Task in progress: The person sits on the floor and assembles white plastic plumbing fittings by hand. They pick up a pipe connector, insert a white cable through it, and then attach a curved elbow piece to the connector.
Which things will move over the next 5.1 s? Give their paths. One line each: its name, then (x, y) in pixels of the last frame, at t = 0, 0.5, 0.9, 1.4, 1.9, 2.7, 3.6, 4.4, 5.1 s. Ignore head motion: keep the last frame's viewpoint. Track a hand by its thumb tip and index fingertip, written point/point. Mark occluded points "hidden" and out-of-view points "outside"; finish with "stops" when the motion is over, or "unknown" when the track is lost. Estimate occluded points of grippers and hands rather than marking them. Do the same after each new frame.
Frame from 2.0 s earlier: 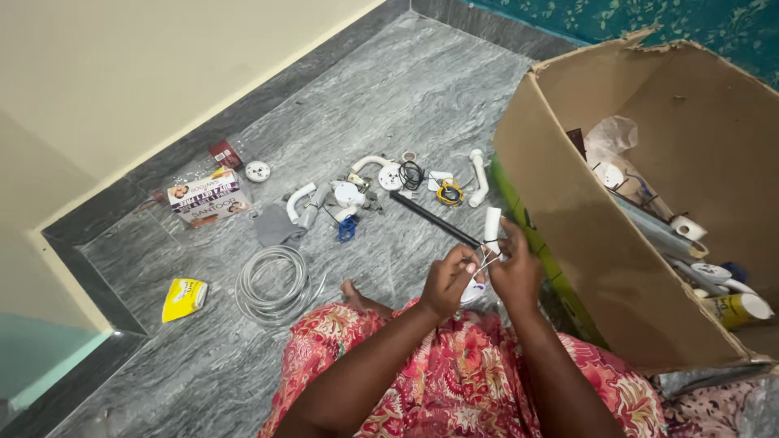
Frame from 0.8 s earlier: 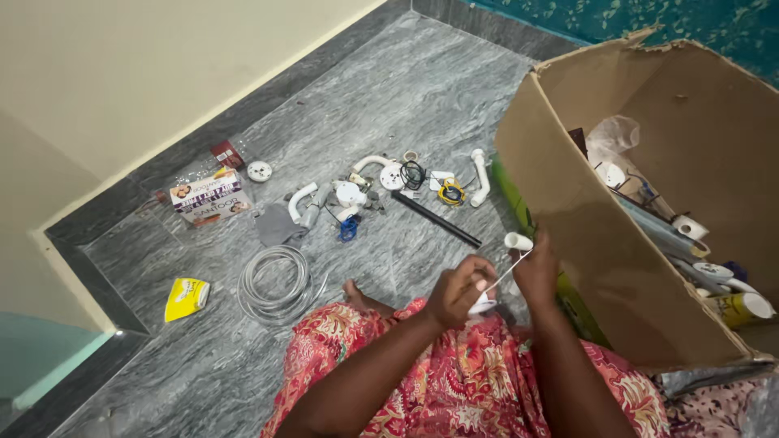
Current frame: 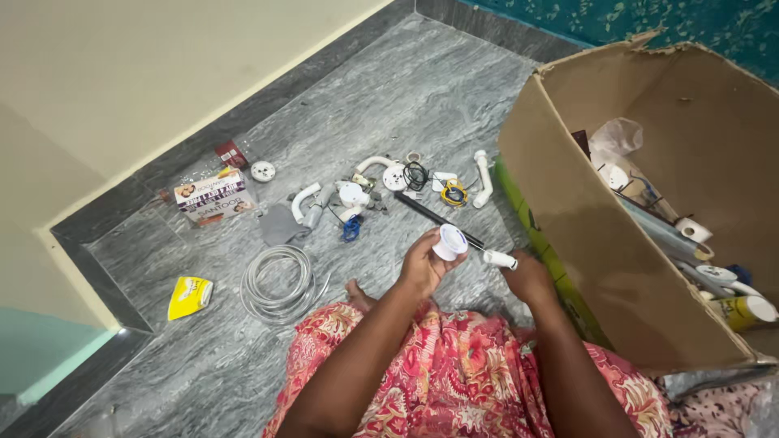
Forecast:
white curved elbow pipe: (500, 259) (488, 275) (479, 284) (476, 278) (498, 280) (484, 266) (479, 270) (501, 273) (722, 284)
white round fitting with cable: (450, 242) (445, 243) (434, 241) (447, 249) (470, 286) (465, 252) (459, 242) (485, 244) hidden
left hand: (434, 235)/(446, 231) (432, 229)/(442, 233) (418, 234)/(441, 241) (452, 240)/(434, 245) (474, 261)/(477, 284) (444, 234)/(471, 250) (440, 230)/(469, 250) (467, 256)/(460, 248) (444, 248)/(432, 235)
right hand: (500, 264)/(508, 261) (500, 276)/(497, 269) (495, 285)/(484, 276) (480, 280)/(469, 261) (480, 270)/(477, 262) (479, 263)/(471, 255) (476, 265)/(472, 250) (483, 255)/(479, 257) (726, 223)/(667, 188)

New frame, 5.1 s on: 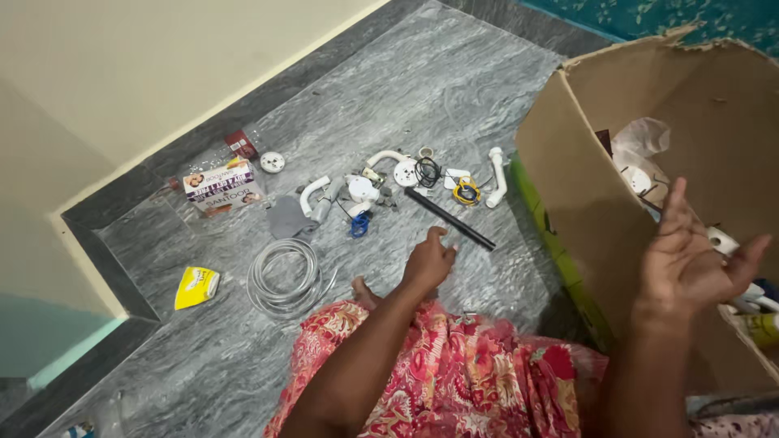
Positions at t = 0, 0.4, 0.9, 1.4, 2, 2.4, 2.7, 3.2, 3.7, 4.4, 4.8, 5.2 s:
black straight pipe: (449, 219) (447, 219) (440, 223) (439, 241) (454, 220) (648, 194) (693, 240) (699, 248) (704, 266) stops
blue wire bundle: (360, 224) (360, 224) (360, 224) (360, 224) (360, 224) (360, 224) (360, 224) (360, 224) (360, 224) (365, 214) (414, 235) (484, 264)
left hand: (454, 248)/(443, 233) (461, 300)/(449, 289) (471, 305)/(460, 286) (468, 304)/(460, 289) (463, 300)/(448, 294) (458, 299)/(438, 297) (453, 300)/(436, 298) (449, 301)/(435, 304) (455, 292)/(440, 284) (373, 226)/(361, 219) (409, 234)/(403, 236) (449, 234)/(466, 243)
right hand: (762, 234)/(697, 194) (486, 258)/(488, 247) (472, 268)/(478, 263) (471, 278)/(479, 267) (476, 253)/(484, 267) (612, 227)/(602, 222) (696, 230)/(685, 233) (707, 236)/(686, 236) (647, 223)/(621, 220) (508, 247)/(505, 245) (502, 252)/(499, 249) (495, 255)/(486, 240)

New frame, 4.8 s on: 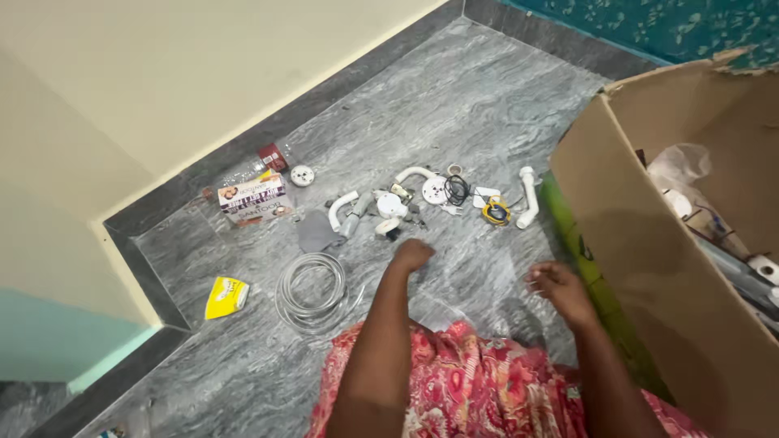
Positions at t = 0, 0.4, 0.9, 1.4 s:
blue wire bundle: (445, 255) (522, 289) (630, 260) (758, 273)
left hand: (437, 252)/(430, 253) (484, 257)/(501, 266) (442, 253)/(441, 265) (443, 251)/(442, 256)
right hand: (535, 273)/(531, 269) (531, 279)/(520, 262) (680, 263)/(624, 234) (728, 264)/(676, 234)

